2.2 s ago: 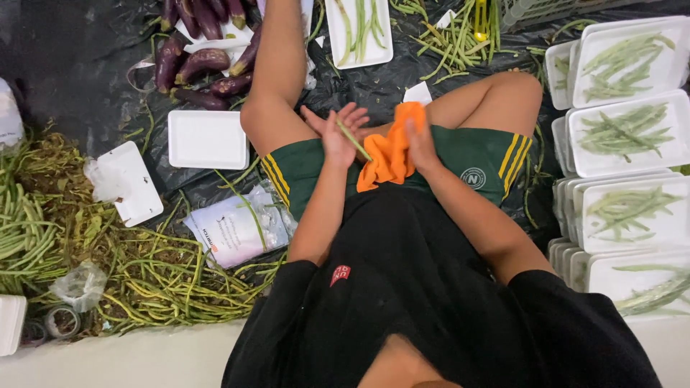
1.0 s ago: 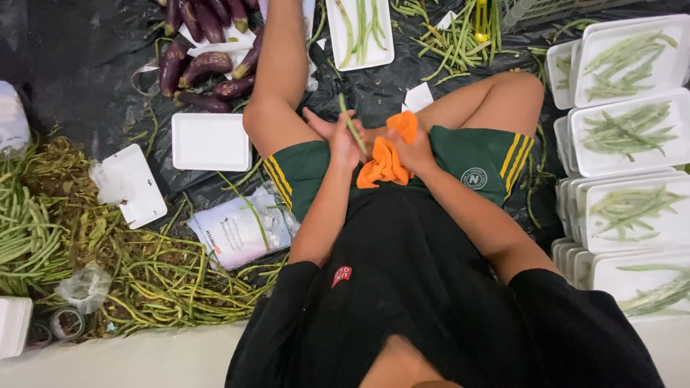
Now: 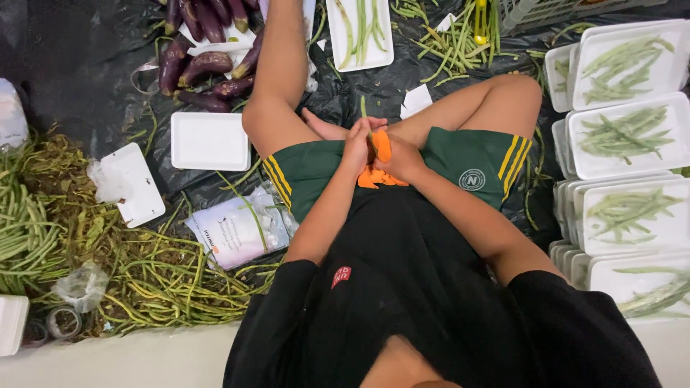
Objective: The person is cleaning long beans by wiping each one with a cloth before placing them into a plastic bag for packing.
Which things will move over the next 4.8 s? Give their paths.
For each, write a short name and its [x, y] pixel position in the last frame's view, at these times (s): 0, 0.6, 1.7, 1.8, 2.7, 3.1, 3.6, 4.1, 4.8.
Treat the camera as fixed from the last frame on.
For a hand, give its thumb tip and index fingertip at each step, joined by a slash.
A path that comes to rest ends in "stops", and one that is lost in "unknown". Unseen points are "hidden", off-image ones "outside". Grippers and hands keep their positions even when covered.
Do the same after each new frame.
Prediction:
green long bean: [367, 123] [366, 110] [359, 119] [359, 119] [367, 115] [364, 119] [360, 120] [360, 119] [338, 125]
left hand: [362, 117]/[377, 121] [373, 114]/[380, 113] [365, 115]/[366, 115] [364, 115]/[367, 115] [379, 121]/[375, 126] [377, 121]/[371, 132] [369, 119]/[364, 131] [367, 117]/[364, 130] [334, 106]/[326, 116]
right hand: [374, 160]/[378, 143] [381, 146]/[383, 139] [386, 139]/[394, 152] [385, 137]/[395, 151] [380, 145]/[384, 132] [383, 144]/[388, 137] [382, 144]/[391, 146] [378, 141]/[392, 150] [384, 134]/[399, 150]

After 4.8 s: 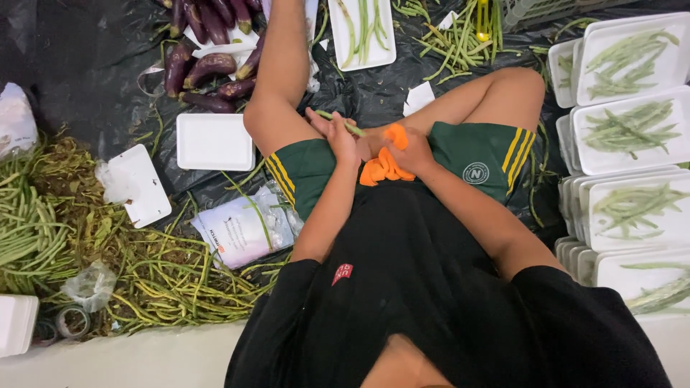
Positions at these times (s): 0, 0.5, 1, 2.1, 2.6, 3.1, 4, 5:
green long bean: [341, 123] [402, 115] [401, 126] [403, 122] [384, 143] [373, 164] [373, 167] [370, 159]
orange cloth: [387, 160] [397, 151] [399, 155] [396, 156] [408, 168] [430, 164] [427, 171] [419, 161]
left hand: [336, 103]/[329, 114] [398, 128]/[398, 133] [402, 129]/[394, 149] [395, 133]/[391, 151] [378, 153]/[386, 164] [372, 160]/[380, 157] [371, 160]/[379, 161] [373, 154]/[377, 151]
right hand: [387, 131]/[402, 147] [401, 117]/[394, 121] [416, 112]/[409, 120] [397, 124]/[397, 134] [419, 172]/[419, 157] [445, 148]/[442, 137] [437, 172]/[438, 156] [426, 167]/[427, 152]

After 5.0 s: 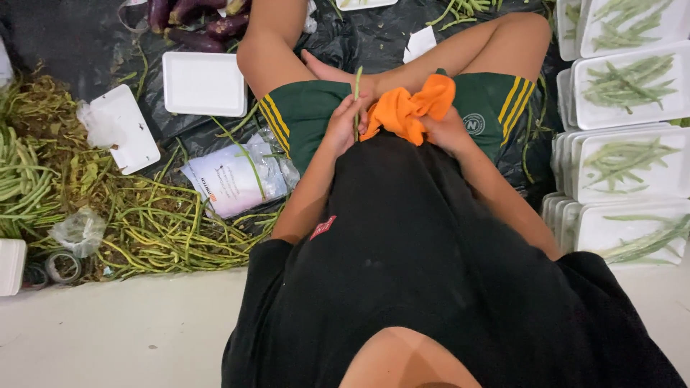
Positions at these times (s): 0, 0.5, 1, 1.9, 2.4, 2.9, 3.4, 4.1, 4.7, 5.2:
green long bean: [357, 105] [353, 118] [423, 142] [397, 124] [278, 115] [420, 132] [400, 129] [370, 126] [371, 125] [353, 127]
orange cloth: [410, 109] [461, 106] [412, 131] [413, 137] [389, 164] [411, 121] [411, 129] [503, 103] [399, 160] [389, 162]
left hand: [360, 98]/[365, 95] [345, 132]/[360, 126] [398, 149]/[408, 160] [401, 141]/[404, 133] [257, 118]/[266, 107] [401, 148]/[406, 152] [401, 135]/[391, 169] [360, 122]/[365, 122] [380, 130]/[376, 129] [333, 114]/[335, 113]
right hand: [417, 116]/[419, 100] [481, 103]/[471, 84] [411, 151]/[413, 134] [397, 166]/[406, 113] [400, 163]/[400, 123] [403, 163]/[395, 146] [420, 142]/[426, 134] [519, 113]/[527, 73] [395, 169]/[394, 129] [393, 167]/[392, 140]

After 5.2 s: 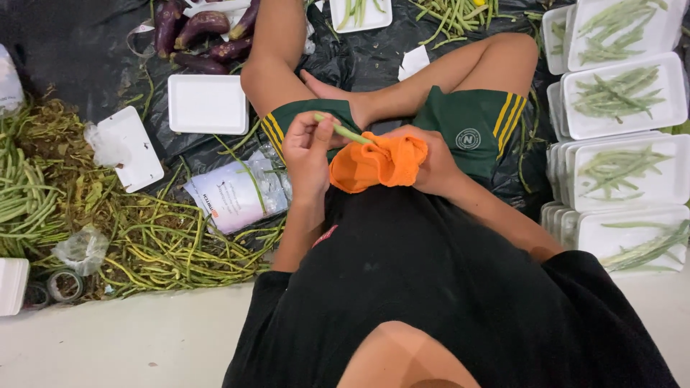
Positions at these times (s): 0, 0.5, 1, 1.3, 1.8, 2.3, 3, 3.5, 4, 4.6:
green long bean: [345, 131] [324, 121] [395, 155] [398, 147] [403, 150] [392, 133] [382, 127] [356, 137] [350, 136] [330, 141]
orange cloth: [379, 163] [382, 158] [412, 135] [412, 139] [426, 127] [420, 125] [404, 150] [389, 154] [395, 157] [384, 165]
left hand: [325, 120]/[327, 119] [326, 122]/[330, 119] [395, 162]/[400, 155] [390, 163]/[391, 160] [389, 165]/[393, 159] [392, 146]/[390, 143] [375, 131]/[370, 122] [338, 128]/[347, 128] [363, 138]/[371, 137] [315, 138]/[327, 135]
right hand: [384, 167]/[382, 142] [385, 169]/[387, 144] [393, 144]/[398, 146] [399, 138]/[411, 150] [442, 118]/[443, 111] [444, 121]/[422, 128] [404, 142]/[405, 160] [387, 151]/[402, 176] [380, 154]/[398, 174] [375, 163]/[403, 177]

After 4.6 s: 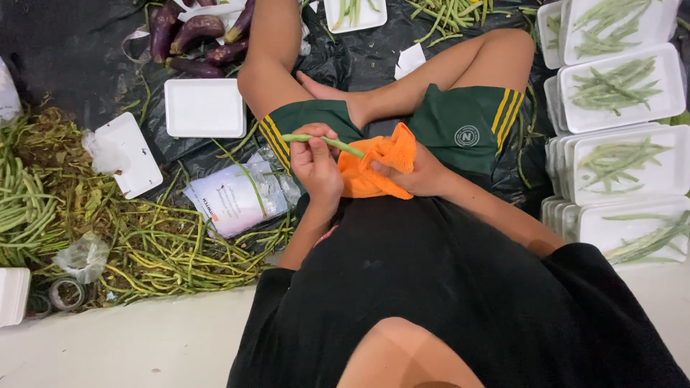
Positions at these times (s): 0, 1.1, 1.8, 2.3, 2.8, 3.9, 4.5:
green long bean: [326, 141] hidden [335, 158] [349, 193] [330, 144] [343, 148] [341, 138]
orange cloth: [379, 164] [393, 128] [418, 128] [385, 171] [385, 150] [379, 161] [395, 159]
left hand: [311, 139]/[322, 135] [388, 155]/[382, 166] [348, 163]/[333, 106] [365, 201]/[366, 188] [346, 146]/[348, 120] [339, 146]/[357, 142] [369, 149]/[375, 143]
right hand: [371, 162]/[399, 175] [396, 132]/[388, 144] [427, 134]/[401, 124] [374, 178]/[369, 148] [378, 156]/[379, 116] [364, 172]/[364, 152] [381, 175]/[381, 157]

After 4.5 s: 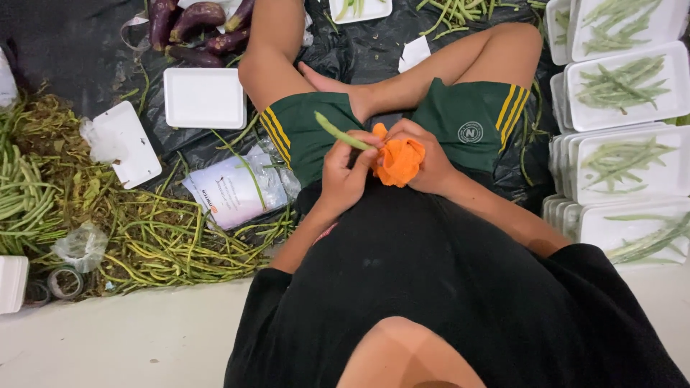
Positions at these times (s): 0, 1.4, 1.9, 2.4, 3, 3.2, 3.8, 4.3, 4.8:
green long bean: [344, 135] [399, 148] [408, 145] [411, 152] [376, 122] [370, 138] [352, 128] [353, 130] [352, 124]
orange cloth: [398, 157] [419, 135] [427, 130] [469, 107] [401, 146] [403, 144] [419, 117] [414, 120] [411, 115]
left hand: [372, 147]/[378, 141] [398, 149]/[393, 175] [398, 153]/[395, 176] [394, 162]/[389, 185] [376, 149]/[387, 149] [372, 155]/[375, 140] [353, 125]/[357, 126] [352, 130]/[356, 122] [347, 117]/[356, 117]
right hand: [383, 173]/[384, 154] [422, 120]/[421, 114] [445, 115]/[445, 115] [459, 110]/[455, 106] [379, 139]/[380, 137] [387, 138]/[390, 138] [416, 110]/[421, 102] [412, 115]/[417, 102] [411, 112]/[414, 100]

